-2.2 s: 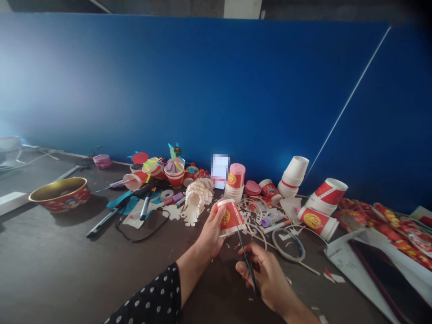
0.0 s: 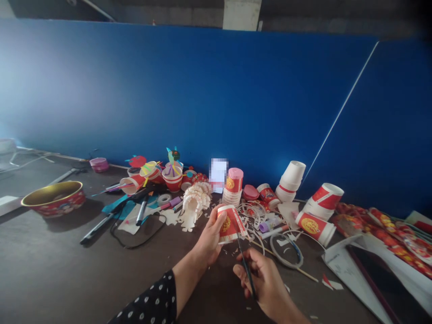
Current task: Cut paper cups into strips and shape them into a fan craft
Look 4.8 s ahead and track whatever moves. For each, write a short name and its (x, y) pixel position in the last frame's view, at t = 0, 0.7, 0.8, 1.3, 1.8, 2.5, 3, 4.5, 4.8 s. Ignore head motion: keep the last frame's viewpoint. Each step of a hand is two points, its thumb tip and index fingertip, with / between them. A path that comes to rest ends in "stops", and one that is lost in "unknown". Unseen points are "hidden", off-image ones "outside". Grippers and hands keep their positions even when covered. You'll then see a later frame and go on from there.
red and white paper cup with cut strips: (231, 224) (233, 228) (233, 228) (234, 227) (236, 229) (236, 229) (235, 230) (223, 220) (224, 220)
left hand: (227, 211)/(227, 205) (232, 214)/(230, 209) (231, 214)/(230, 209) (231, 214)/(230, 209) (233, 215)/(231, 209) (234, 216)/(233, 209) (233, 216)/(233, 209) (215, 205)/(226, 208) (216, 205)/(228, 209)
right hand: (232, 265)/(237, 265) (234, 262)/(237, 263) (235, 262)/(237, 263) (233, 264)/(237, 266) (236, 261)/(237, 263) (236, 259)/(237, 263) (236, 257)/(239, 268) (233, 269)/(235, 267) (229, 274)/(234, 267)

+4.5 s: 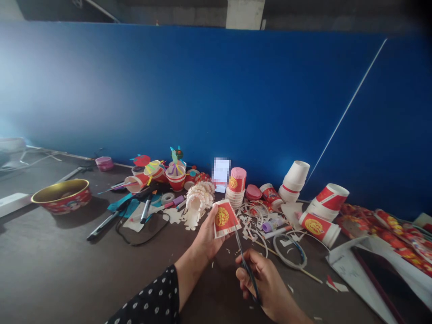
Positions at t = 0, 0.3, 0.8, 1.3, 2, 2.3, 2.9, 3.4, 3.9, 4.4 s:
red and white paper cup with cut strips: (226, 219) (227, 219) (229, 221) (229, 221) (230, 221) (230, 221) (230, 220) (235, 225) stops
left hand: (218, 204)/(228, 207) (219, 204)/(231, 208) (222, 206)/(230, 206) (223, 206)/(231, 206) (224, 207)/(223, 198) (225, 207)/(223, 198) (225, 208)/(226, 201) (231, 211)/(231, 206) stops

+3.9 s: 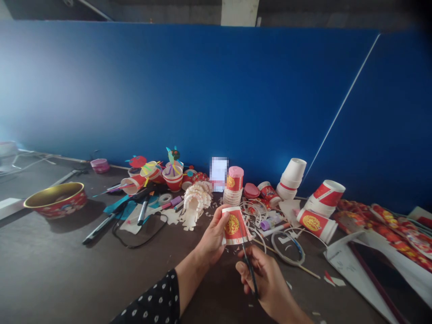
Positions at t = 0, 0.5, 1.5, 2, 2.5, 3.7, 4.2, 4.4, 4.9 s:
left hand: (231, 212)/(230, 208) (230, 212)/(230, 206) (231, 213)/(232, 207) (231, 213)/(232, 208) (232, 213)/(232, 208) (232, 213)/(232, 208) (227, 210)/(227, 206) (223, 207)/(223, 204) (224, 208)/(225, 203)
right hand: (236, 261)/(238, 261) (236, 260)/(239, 263) (237, 262)/(239, 260) (237, 260)/(239, 263) (238, 261)/(239, 262) (238, 258)/(241, 267) (237, 262)/(239, 264) (234, 268)/(238, 265) (232, 271)/(238, 266)

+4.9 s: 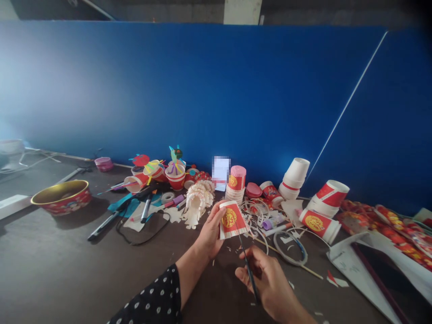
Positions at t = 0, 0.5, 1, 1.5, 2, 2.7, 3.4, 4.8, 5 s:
left hand: (226, 207)/(227, 202) (228, 208)/(228, 203) (227, 208)/(228, 203) (229, 207)/(229, 203) (228, 208)/(228, 203) (229, 207)/(229, 203) (233, 210)/(232, 206) stops
right hand: (235, 270)/(240, 265) (235, 268)/(240, 263) (235, 268)/(240, 263) (235, 266)/(240, 265) stops

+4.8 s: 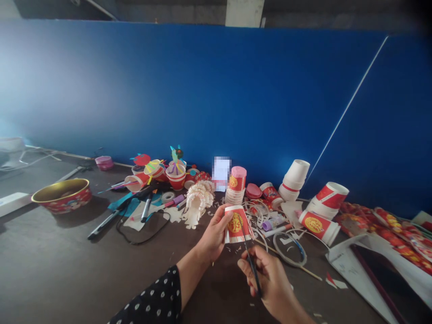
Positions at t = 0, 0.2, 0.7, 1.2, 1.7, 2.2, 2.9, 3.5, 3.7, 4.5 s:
left hand: (234, 212)/(232, 208) (234, 211)/(233, 207) (234, 212)/(233, 208) (236, 214)/(235, 210) (237, 214)/(236, 210) (236, 214)/(236, 209) (231, 211)/(236, 208) (228, 210)/(235, 206) (222, 204)/(235, 209) (224, 205)/(226, 199)
right hand: (236, 263)/(242, 263) (237, 264)/(242, 263) (238, 263)/(242, 262) (237, 261)/(242, 261) (240, 259)/(242, 261) (240, 257)/(244, 267) (239, 257)/(244, 262) (239, 260)/(241, 262) (239, 263)/(239, 264) (233, 272)/(239, 266)

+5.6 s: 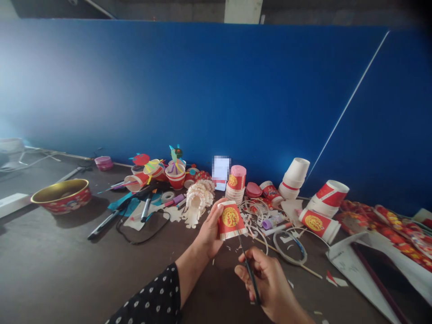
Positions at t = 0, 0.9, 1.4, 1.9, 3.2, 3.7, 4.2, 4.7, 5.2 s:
red and white paper cup with cut strips: (231, 221) (233, 223) (236, 225) (236, 225) (236, 226) stops
left hand: (224, 205)/(226, 198) (228, 207)/(228, 205) (231, 209)/(231, 208) (230, 209)/(230, 207) (232, 210)/(231, 209) (234, 211)/(233, 211) stops
right hand: (233, 270)/(239, 268) (236, 263)/(240, 264) (237, 262)/(241, 262) (237, 261)/(240, 263) (237, 260)/(241, 261) (239, 261)/(241, 260) stops

